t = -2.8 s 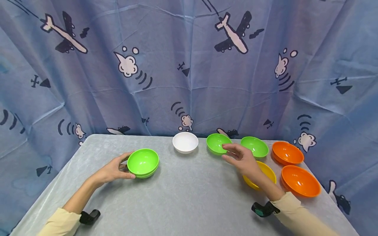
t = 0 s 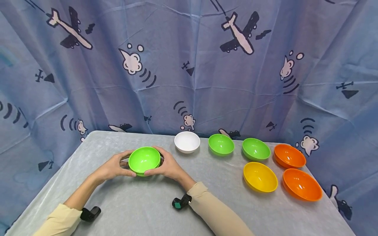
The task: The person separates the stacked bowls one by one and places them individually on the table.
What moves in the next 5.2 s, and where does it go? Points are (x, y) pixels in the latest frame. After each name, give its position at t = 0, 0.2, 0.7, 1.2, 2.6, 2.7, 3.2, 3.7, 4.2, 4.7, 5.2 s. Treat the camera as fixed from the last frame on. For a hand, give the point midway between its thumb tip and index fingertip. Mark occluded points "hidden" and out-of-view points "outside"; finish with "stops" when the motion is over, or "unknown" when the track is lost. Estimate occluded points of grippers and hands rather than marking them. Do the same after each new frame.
green plastic bowl: (145, 160) (145, 159) (149, 151) (163, 152) (207, 168) (211, 170) (219, 172) stops
green plastic bowl: (142, 174) (142, 173) (144, 168) (142, 164) (145, 162) (145, 162) (145, 162) (145, 162) (146, 162) (146, 162) (165, 163)
right hand: (154, 159) (154, 158) (160, 151) (173, 152) (218, 168) (221, 170) (229, 172) stops

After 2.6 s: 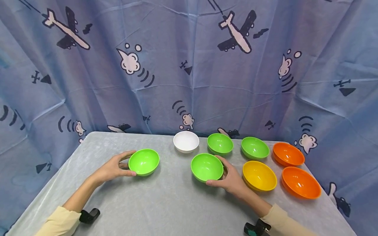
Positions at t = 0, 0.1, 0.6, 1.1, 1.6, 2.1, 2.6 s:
green plastic bowl: (207, 168) (210, 169) (219, 171) stops
green plastic bowl: (144, 163) (144, 162) (144, 162) (144, 162) (145, 162) (145, 162) (164, 163)
left hand: (142, 162) (143, 162) (142, 161) (143, 162) (145, 162) (148, 161) (164, 162)
right hand: (217, 168) (220, 169) (228, 171) stops

